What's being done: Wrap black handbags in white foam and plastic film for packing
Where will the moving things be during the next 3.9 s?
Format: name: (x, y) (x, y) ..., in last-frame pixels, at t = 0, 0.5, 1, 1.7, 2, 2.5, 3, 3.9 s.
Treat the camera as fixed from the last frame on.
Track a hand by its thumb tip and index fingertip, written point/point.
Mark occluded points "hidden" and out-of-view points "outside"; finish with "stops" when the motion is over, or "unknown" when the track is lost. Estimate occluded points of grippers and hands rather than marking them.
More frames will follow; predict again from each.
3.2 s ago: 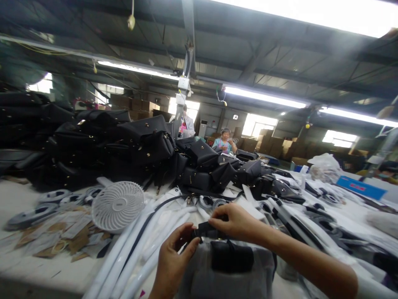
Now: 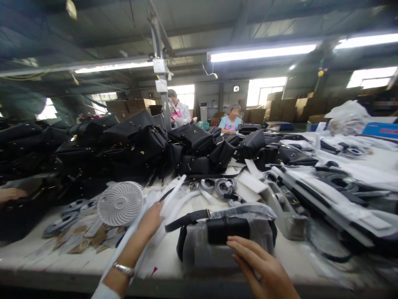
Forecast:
black handbag wrapped in white foam: (227, 241) (232, 242) (235, 239) (229, 239) stops
left hand: (160, 215)/(164, 206) (216, 211)/(215, 202) (192, 193)/(197, 190) (200, 200)/(202, 188) (199, 196)/(201, 188) (204, 201)/(203, 188) (206, 200)/(204, 190) (182, 197)/(190, 194)
right hand: (240, 261)/(228, 248) (233, 252)/(221, 242) (231, 217)/(221, 207) (207, 191)/(205, 185) (212, 184)/(209, 183) (215, 187)/(207, 187) (207, 199)/(202, 195) (228, 187)/(228, 185)

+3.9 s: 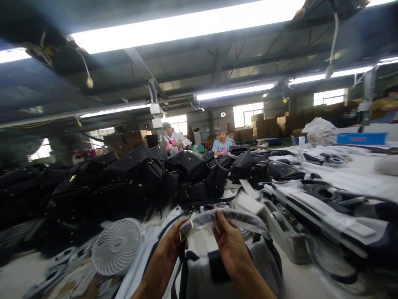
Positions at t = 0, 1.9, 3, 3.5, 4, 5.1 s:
black handbag wrapped in white foam: (227, 266) (221, 236) hidden (214, 239) (227, 269) (231, 240)
left hand: (180, 226)/(188, 222) (176, 230)/(185, 240) unknown
right hand: (220, 210)/(220, 209) (249, 206)/(237, 203) unknown

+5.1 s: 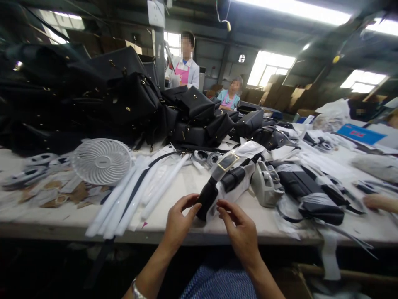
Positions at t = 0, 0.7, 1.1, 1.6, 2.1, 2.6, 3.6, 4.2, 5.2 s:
black handbag wrapped in white foam: (229, 184) (226, 180) (227, 183) (226, 186) (224, 184) (226, 184) (236, 178) (224, 191) (212, 193)
left hand: (200, 204)/(199, 197) (205, 191)/(207, 189) (208, 190)/(208, 188) (209, 190)/(208, 187) (207, 192)/(207, 187) (208, 193)/(207, 188) (209, 200)/(210, 193) (205, 191)/(200, 179) (195, 195)/(188, 183)
right hand: (220, 210)/(218, 203) (212, 192)/(213, 190) (213, 192)/(213, 187) (210, 194)/(214, 188) (212, 194)/(214, 188) (212, 194)/(212, 189) (216, 201)/(218, 189) (266, 194)/(271, 183) (252, 190)/(250, 176)

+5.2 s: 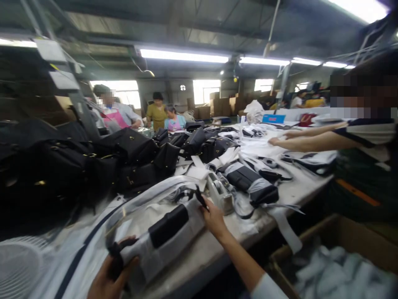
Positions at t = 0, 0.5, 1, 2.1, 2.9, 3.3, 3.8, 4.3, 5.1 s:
black handbag wrapped in white foam: (165, 237) hidden hidden (186, 236) (185, 226) (181, 230) (177, 233) (181, 231) (182, 230)
right hand: (205, 209)/(200, 196) (230, 227)/(226, 220) (243, 229)/(237, 230) (219, 282)/(213, 276) outside outside outside outside outside

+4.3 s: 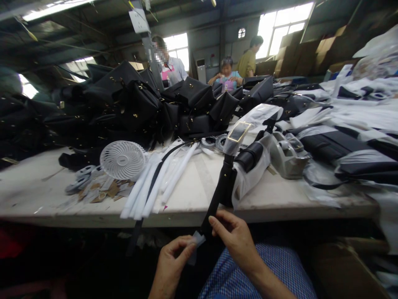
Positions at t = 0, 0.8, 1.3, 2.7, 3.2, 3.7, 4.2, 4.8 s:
small translucent plastic sleeve: (195, 248) (196, 252) (202, 248) (208, 229) (211, 210) (209, 206) (205, 206) (210, 202)
left hand: (195, 243)/(196, 247) (198, 239)/(200, 235) (203, 232)/(204, 224) (210, 211)/(210, 203) (219, 185)/(220, 179) (221, 174)/(220, 172) (213, 182)/(215, 184) (215, 184)/(213, 183)
right hand: (209, 217)/(206, 216) (211, 218)/(208, 219) (212, 217)/(207, 218) (225, 209)/(219, 203) (224, 199)/(218, 191) (219, 187)/(215, 195) (217, 184)/(215, 192) (217, 182)/(215, 194)

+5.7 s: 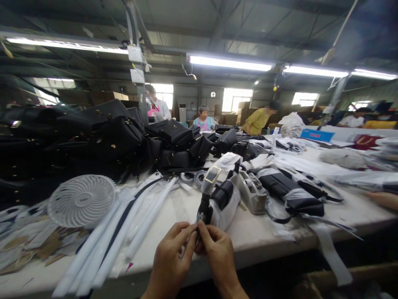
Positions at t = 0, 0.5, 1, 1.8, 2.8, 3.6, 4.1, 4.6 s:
small translucent plastic sleeve: (195, 234) (184, 261) (192, 243) (191, 248) (200, 235) (197, 233) (190, 254) (189, 257)
left hand: (193, 234)/(198, 224) (197, 227)/(197, 228) (195, 225)/(196, 225) (198, 221)/(197, 223) (198, 231)/(202, 230) (195, 245)/(202, 231) (175, 279)/(176, 265) (172, 276)/(177, 264)
right hand: (200, 223)/(196, 239) (199, 225)/(195, 239) (199, 222)/(194, 237) (198, 223)/(196, 236) (199, 220)/(199, 239) (198, 225)/(198, 242) (199, 224)/(201, 246) (199, 224)/(202, 246)

